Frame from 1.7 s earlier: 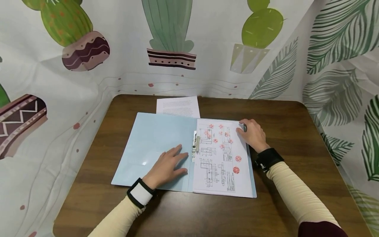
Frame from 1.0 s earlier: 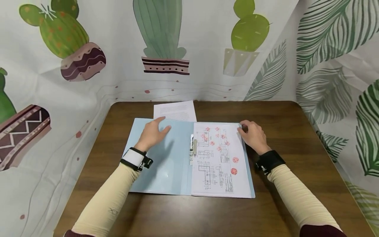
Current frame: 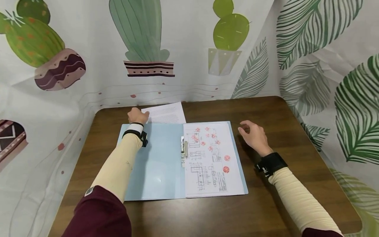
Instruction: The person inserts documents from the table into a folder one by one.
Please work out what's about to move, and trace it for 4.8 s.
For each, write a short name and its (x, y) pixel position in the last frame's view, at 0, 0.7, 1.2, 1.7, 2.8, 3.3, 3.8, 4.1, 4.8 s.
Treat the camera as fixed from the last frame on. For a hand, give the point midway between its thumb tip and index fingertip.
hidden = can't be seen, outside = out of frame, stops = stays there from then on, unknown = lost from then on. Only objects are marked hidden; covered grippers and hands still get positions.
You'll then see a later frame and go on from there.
white sheet of printed text: (165, 117) (165, 117) (165, 116) (164, 116) (163, 108) (161, 93) (163, 85) (175, 96) (201, 122)
left hand: (142, 113) (147, 113) (144, 111) (141, 114) (142, 92) (137, 73) (131, 68) (144, 75) (172, 98)
right hand: (237, 126) (240, 129) (243, 130) (245, 132) (247, 132) (248, 132) (248, 129) (246, 121) (233, 117)

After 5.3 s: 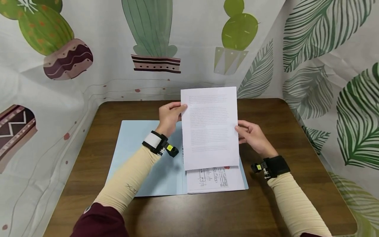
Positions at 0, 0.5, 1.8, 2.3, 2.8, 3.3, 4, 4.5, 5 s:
white sheet of printed text: (210, 128) (214, 136) (222, 141) (221, 143) (218, 145) (214, 149) (211, 154) stops
left hand: (183, 104) (185, 114) (173, 127) unknown
right hand: (231, 125) (230, 132) (237, 137) (236, 140) (233, 142) (229, 145) (226, 148) stops

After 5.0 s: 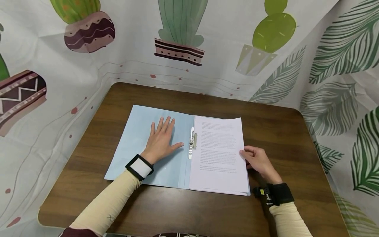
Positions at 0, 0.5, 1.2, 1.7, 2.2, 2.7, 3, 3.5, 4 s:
left hand: (176, 132) (176, 131) (179, 130) (188, 131) (194, 127) (194, 129) (194, 131) (193, 137) (193, 145)
right hand: (237, 150) (240, 145) (228, 133) (228, 135) (231, 136) (229, 138) (224, 140) (220, 147) unknown

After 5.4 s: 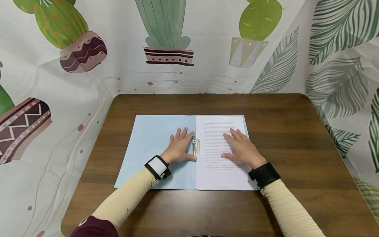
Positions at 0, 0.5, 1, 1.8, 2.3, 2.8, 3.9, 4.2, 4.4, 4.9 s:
light blue clip folder: (189, 151) (189, 151) (189, 151) (189, 151) (189, 153) (193, 153) (221, 151) (221, 153) stops
left hand: (192, 145) (192, 145) (191, 146) (142, 136) (128, 128) (134, 120) (224, 137) (223, 141) (222, 144) (221, 146)

